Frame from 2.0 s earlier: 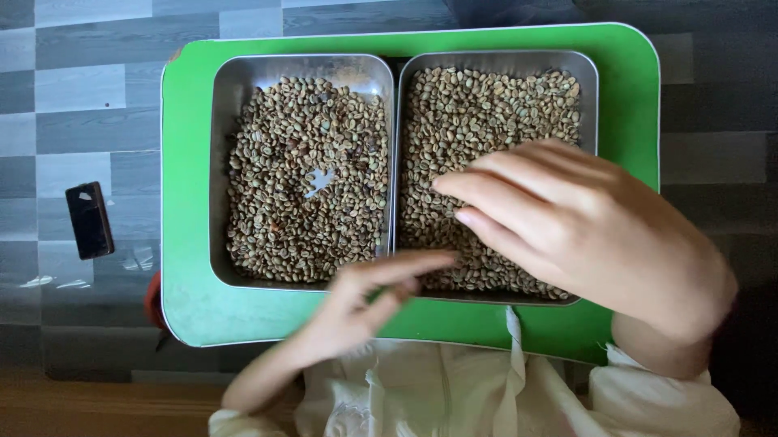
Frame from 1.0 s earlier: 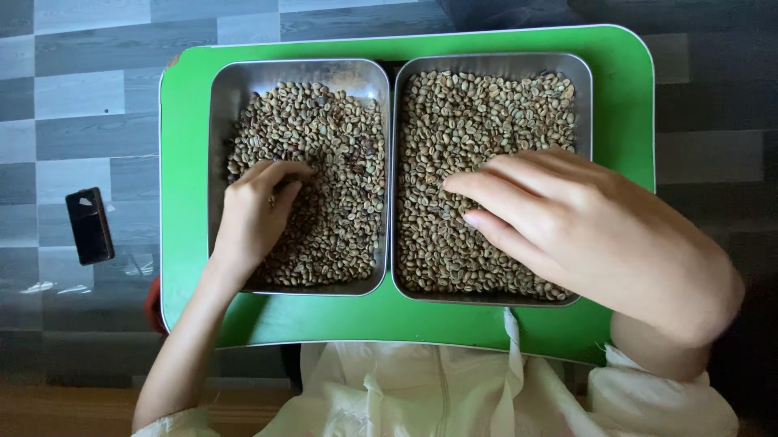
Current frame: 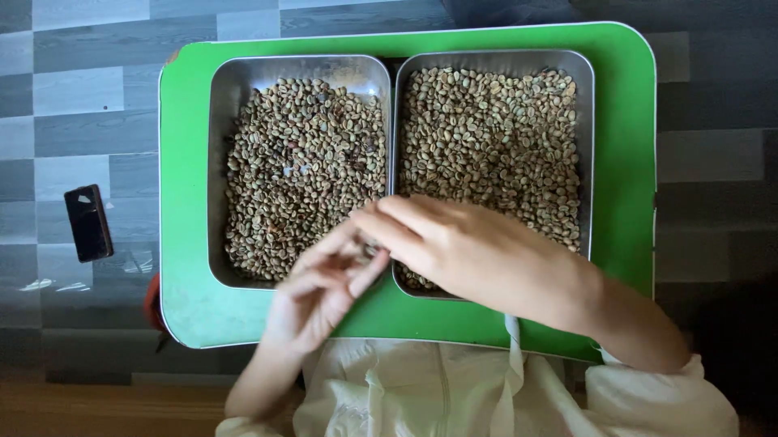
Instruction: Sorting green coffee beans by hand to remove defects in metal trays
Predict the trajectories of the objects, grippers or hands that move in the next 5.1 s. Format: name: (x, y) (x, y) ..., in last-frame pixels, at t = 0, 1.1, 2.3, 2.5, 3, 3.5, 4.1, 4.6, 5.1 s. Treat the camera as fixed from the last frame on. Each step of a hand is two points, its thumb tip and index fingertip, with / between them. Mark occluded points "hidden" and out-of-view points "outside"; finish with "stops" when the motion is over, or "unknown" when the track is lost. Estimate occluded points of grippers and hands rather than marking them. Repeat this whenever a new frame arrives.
handful of green coffee beans: (368, 249) (419, 279) hidden hidden hidden hidden hidden hidden hidden
handful of green coffee beans: hidden hidden hidden hidden hidden hidden hidden (298, 178) (344, 228)
left hand: (346, 286)/(359, 217) (402, 312)/(429, 242) (343, 268)/(364, 259) (263, 203)/(276, 187) (298, 165)/(299, 140) (283, 149)/(291, 129) (293, 161)/(304, 134) (289, 174)/(309, 159) (317, 213)/(358, 196)
right hand: (424, 238)/(362, 222) (459, 269)/(436, 272) (456, 239)/(452, 233) (451, 243)/(447, 237) (454, 233)/(453, 227) (457, 228)/(454, 219) (460, 227)/(453, 216) (424, 199)/(417, 197) (404, 224)/(367, 226)

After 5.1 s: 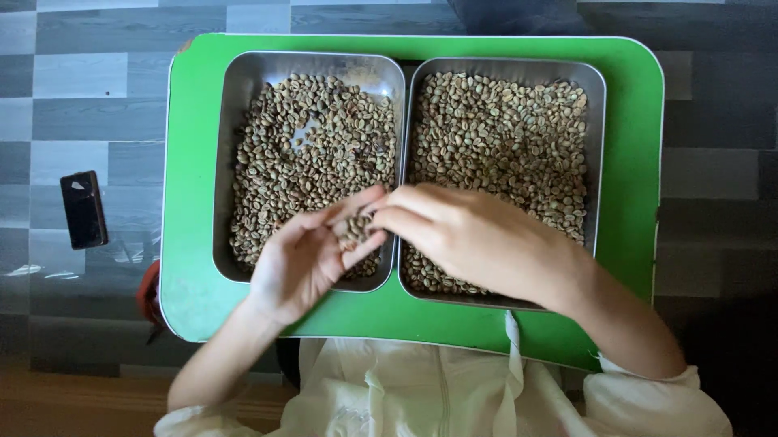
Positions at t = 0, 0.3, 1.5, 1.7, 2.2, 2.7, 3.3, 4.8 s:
handful of green coffee beans: (356, 227) (374, 253) (358, 228) (337, 236) (348, 250) hidden hidden hidden
left hand: (330, 211)/(371, 196) (342, 233)/(388, 209) (323, 239)/(368, 195) (305, 243)/(341, 197) (313, 257)/(351, 211) (483, 286)/(491, 225) (332, 225)/(337, 188) (330, 192)/(318, 141)
right hand: (418, 226)/(381, 226) (423, 236)/(381, 237) (381, 249)/(373, 265) (363, 238)/(355, 220) (394, 237)/(360, 220) (482, 209)/(459, 189) (514, 203)/(506, 179) (517, 202)/(509, 176)

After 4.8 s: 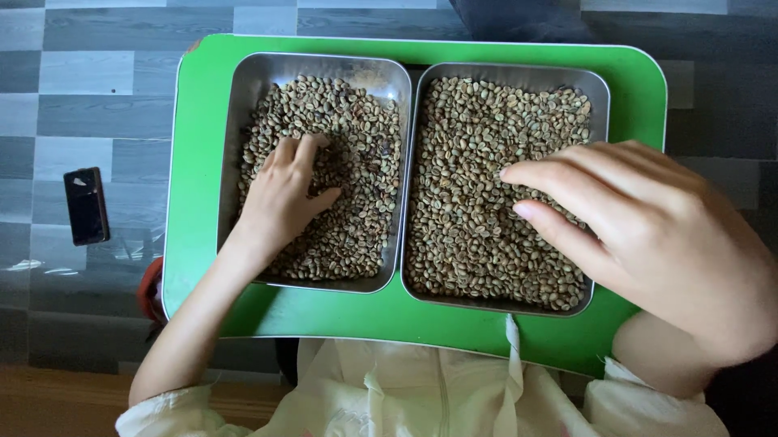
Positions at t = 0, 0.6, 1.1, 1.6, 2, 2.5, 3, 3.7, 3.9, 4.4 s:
handful of green coffee beans: hidden hidden hidden (313, 180) (328, 208) (363, 235) hidden hidden hidden hidden
left hand: (334, 195)/(323, 144) (311, 187)/(321, 159) (308, 183)/(318, 172) (308, 176)/(315, 164) (316, 199)/(347, 177) (337, 224)/(382, 198) (353, 226)/(405, 197) (371, 239)/(423, 204) (379, 241)/(430, 206) (385, 252)/(431, 218)
right hand: (519, 208)/(511, 182) (513, 207)/(510, 181) (521, 192)/(512, 183) (522, 186)/(514, 183) (472, 204)/(467, 201) (423, 231)/(392, 222) (422, 258)/(368, 240) (433, 253)/(383, 257) (436, 259)/(398, 261) (433, 271)/(397, 273)

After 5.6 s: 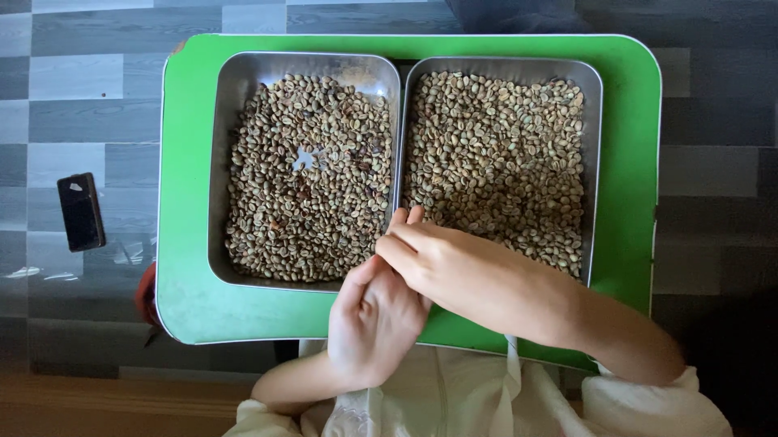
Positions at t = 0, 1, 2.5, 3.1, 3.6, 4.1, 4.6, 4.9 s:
handful of green coffee beans: hidden hidden hidden (303, 173) (337, 210) (372, 230) (415, 255) hidden
left hand: (376, 257)/(411, 211) (442, 255)/(472, 203) (316, 195)/(328, 173) (292, 166)/(305, 163) (321, 204)/(353, 186) (354, 218)/(360, 227) (384, 226)/(435, 182) (411, 220)/(456, 180)
right hand: (430, 247)/(395, 233) (471, 259)/(451, 231) (506, 226)/(510, 226) (497, 237)/(504, 230) (474, 238)/(451, 212) (446, 242)/(411, 224) (435, 268)/(414, 240) (478, 254)/(430, 234)

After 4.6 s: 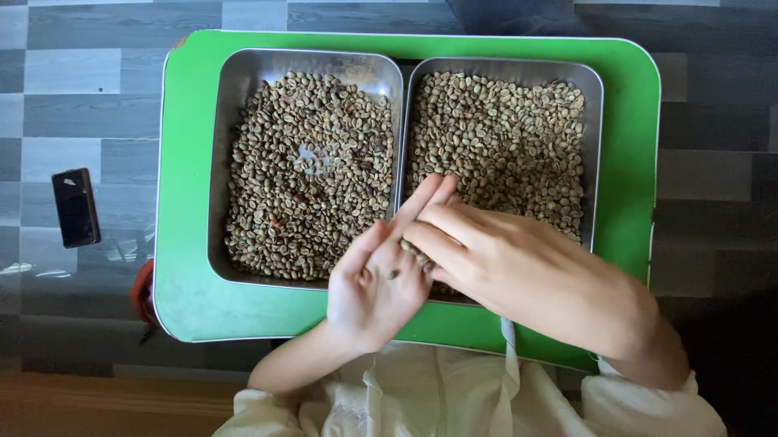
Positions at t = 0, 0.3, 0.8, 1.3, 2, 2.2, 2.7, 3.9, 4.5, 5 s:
handful of green coffee beans: hidden hidden hidden hidden hidden hidden hidden (342, 224) (398, 274) (399, 267)
left hand: (386, 225)/(437, 181) (413, 219)/(458, 180) (470, 247)/(496, 211) (336, 222)/(339, 195) (285, 176)/(299, 159) (332, 211)/(334, 181) (331, 207)/(340, 191) (311, 200)/(359, 169) (362, 235)/(414, 196) (365, 235)/(418, 207)
right hand: (436, 267)/(415, 239) (478, 254)/(431, 233) (521, 235)/(521, 220) (521, 239)/(508, 208) (517, 241)/(506, 186) (516, 243)/(502, 187) (516, 240)/(503, 192) (451, 245)/(431, 219) (415, 258)/(384, 258) (429, 255)/(399, 249)

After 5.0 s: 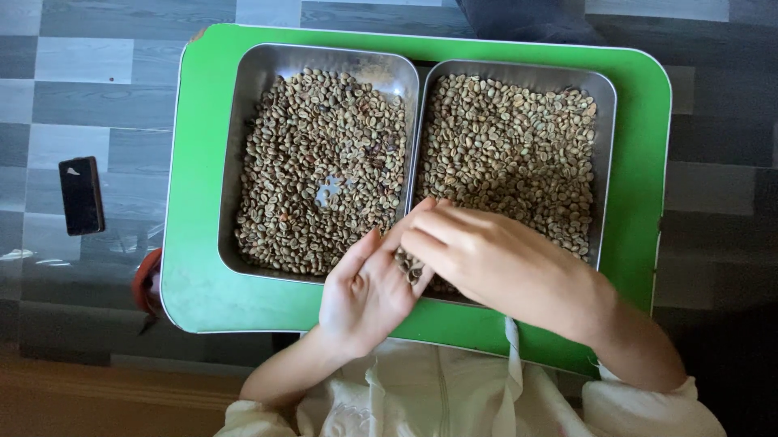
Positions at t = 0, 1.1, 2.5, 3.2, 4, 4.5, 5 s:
handful of green coffee beans: (410, 263) (416, 295) hidden hidden hidden hidden hidden
left hand: (377, 231)/(430, 205) (383, 262)/(415, 241) (294, 175)/(320, 166) (312, 146)/(319, 122) (325, 164)/(328, 148) (327, 162)/(326, 152) (324, 157)/(329, 151)
right hand: (440, 252)/(411, 245) (371, 254)/(356, 216) (506, 257)/(485, 212) (505, 254)/(489, 211) (509, 249)/(493, 213) unknown

